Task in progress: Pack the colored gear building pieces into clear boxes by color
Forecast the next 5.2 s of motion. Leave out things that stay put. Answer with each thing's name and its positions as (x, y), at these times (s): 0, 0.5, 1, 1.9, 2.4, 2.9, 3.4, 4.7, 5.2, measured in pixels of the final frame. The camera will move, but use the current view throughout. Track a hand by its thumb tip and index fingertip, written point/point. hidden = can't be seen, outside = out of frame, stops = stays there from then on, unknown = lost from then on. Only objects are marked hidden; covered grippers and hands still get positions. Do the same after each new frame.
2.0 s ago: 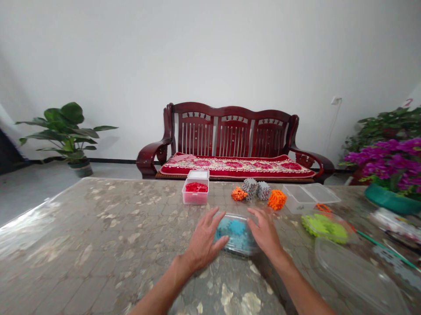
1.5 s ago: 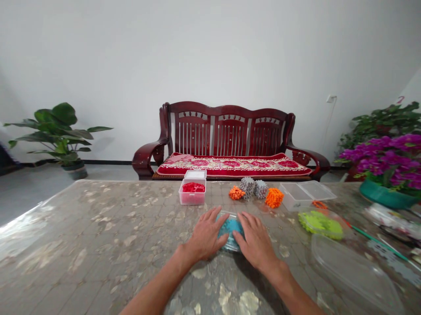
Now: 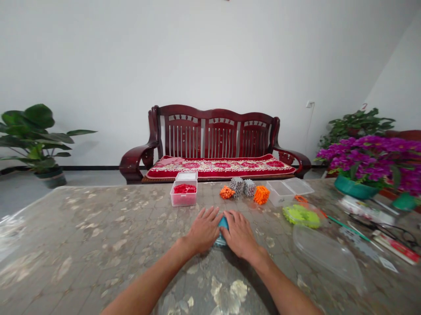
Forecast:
clear lidded box of blue gear pieces: (223, 227) (223, 227) (223, 227) (223, 227) (223, 227) (220, 229) (218, 232) (220, 240) (227, 234)
left hand: (218, 228)/(225, 217) (219, 230)/(223, 215) (216, 227)/(218, 213) (217, 225)/(219, 213) (217, 222)/(220, 217) (201, 212)/(205, 211) (209, 213)/(199, 221) (210, 227)/(203, 228) (208, 230)/(203, 225)
right hand: (224, 227)/(224, 214) (223, 228)/(223, 214) (227, 223)/(225, 209) (223, 226)/(221, 213) (226, 216)/(220, 209) (237, 210)/(231, 207) (210, 211)/(211, 219) (211, 218)/(210, 212) (273, 229)/(272, 213)

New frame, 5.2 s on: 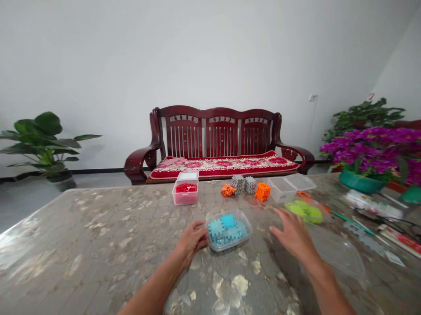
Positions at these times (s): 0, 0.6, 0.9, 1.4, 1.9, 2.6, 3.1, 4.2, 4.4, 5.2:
clear lidded box of blue gear pieces: (228, 230) (234, 223) (233, 217) (242, 211) (251, 218) (313, 234) (325, 237) (318, 232) stops
clear plastic box base: (335, 255) (320, 253) (291, 253) (242, 265) (231, 261) (220, 226) (221, 226) (217, 220) stops
clear plastic lid: (336, 250) (321, 249) (291, 249) (242, 260) (231, 257) (220, 222) (221, 223) (219, 216) stops
left hand: (210, 227)/(205, 223) (219, 221)/(215, 218) (218, 216)/(215, 213) (235, 236)/(230, 218) (216, 299)/(230, 243) (209, 241)/(209, 209) (211, 241)/(202, 206) (217, 240)/(201, 210) (218, 234)/(201, 208) (209, 230)/(204, 210)
right hand: (274, 225)/(273, 209) (300, 252)/(295, 232) (278, 264)/(267, 237) (247, 223)/(242, 204) (236, 220)/(235, 204) (299, 228)/(296, 215) (300, 234)/(295, 216) (222, 226)/(218, 226) (218, 226)/(217, 231) (213, 225)/(214, 234)

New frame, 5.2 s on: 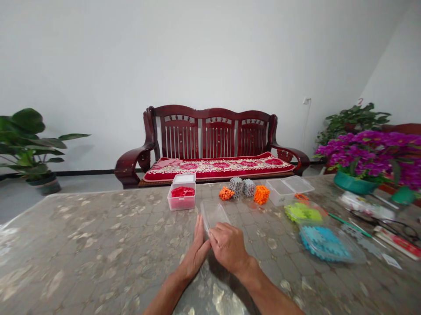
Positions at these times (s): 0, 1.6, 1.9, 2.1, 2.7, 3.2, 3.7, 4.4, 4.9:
clear plastic lid: (216, 220) (223, 212) (270, 198) (308, 208) (324, 228) stops
stack of orange gear pieces: (261, 194) (261, 194) (261, 194) (261, 194) (261, 194) (261, 194) (262, 195) (259, 201) (253, 212)
right hand: (212, 232)/(213, 242) (234, 223)/(229, 220) (289, 209)/(284, 203) (326, 221)/(321, 213) (303, 229)/(300, 215) (260, 205)/(272, 195) (257, 200)/(269, 193) (257, 208)/(265, 197) (253, 221)/(255, 206)

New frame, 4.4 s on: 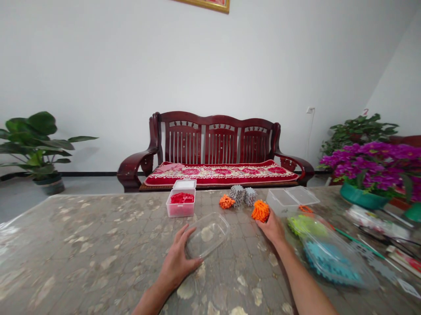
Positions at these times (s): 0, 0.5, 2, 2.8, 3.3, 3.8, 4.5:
clear plastic box base: (207, 237) (208, 235) (214, 244) (212, 263) (209, 263) (217, 259) (211, 261)
stack of orange gear pieces: (261, 211) (254, 224) (253, 251) (239, 256) stops
orange gear frame piece: hidden hidden hidden (237, 245) (207, 259) (214, 257) (214, 257)
orange gear frame piece: hidden hidden hidden hidden hidden (253, 237) (203, 262)
left hand: (193, 258)/(195, 230) (198, 254)/(192, 221) (201, 269)/(201, 241) (202, 300)/(204, 265) (209, 298)/(201, 236) (208, 288)/(204, 238) (207, 287)/(202, 235)
right hand: (259, 219)/(267, 207) (254, 233)/(256, 217) (257, 243)/(255, 219) (242, 254)/(233, 230) (219, 255)/(208, 238) (258, 245)/(251, 222) (217, 261)/(205, 239)

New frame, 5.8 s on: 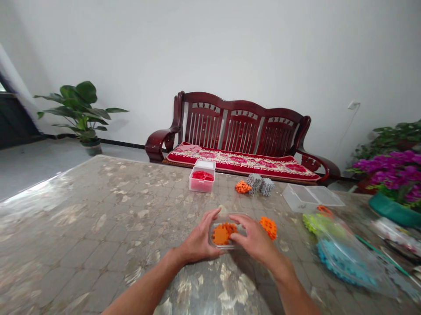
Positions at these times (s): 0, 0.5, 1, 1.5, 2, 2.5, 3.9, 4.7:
orange gear frame piece: hidden (266, 224) (249, 227) (240, 235) (240, 235) (240, 235) hidden hidden
orange gear frame piece: hidden hidden hidden hidden (267, 221) (237, 229) stops
solid orange gear tile: hidden hidden hidden hidden hidden hidden (258, 224) (266, 259)
right hand: (237, 234)/(228, 216) (273, 232)/(267, 212) (258, 237)/(246, 215) (272, 228)/(267, 212) (271, 231)/(265, 211) (260, 230)/(249, 214) (264, 231)/(257, 212) (273, 235)/(267, 216)

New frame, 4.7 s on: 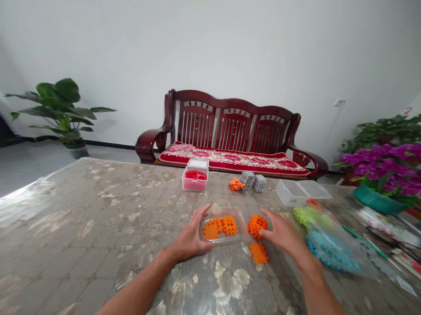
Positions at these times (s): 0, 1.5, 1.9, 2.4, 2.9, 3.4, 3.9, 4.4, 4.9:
orange gear frame piece: hidden (258, 223) (238, 221) (227, 229) (227, 229) hidden hidden hidden hidden
orange gear frame piece: hidden hidden hidden hidden (257, 219) (231, 226) stops
orange gear frame piece: hidden hidden hidden hidden hidden hidden (258, 222) (220, 226) (212, 229)
right hand: (265, 230)/(259, 211) (265, 232)/(258, 214) (245, 231)/(234, 211) (264, 228)/(258, 211) (264, 227)/(257, 210) (257, 223)/(248, 208) (264, 231)/(259, 214) (230, 236)/(218, 216) (261, 232)/(255, 213)

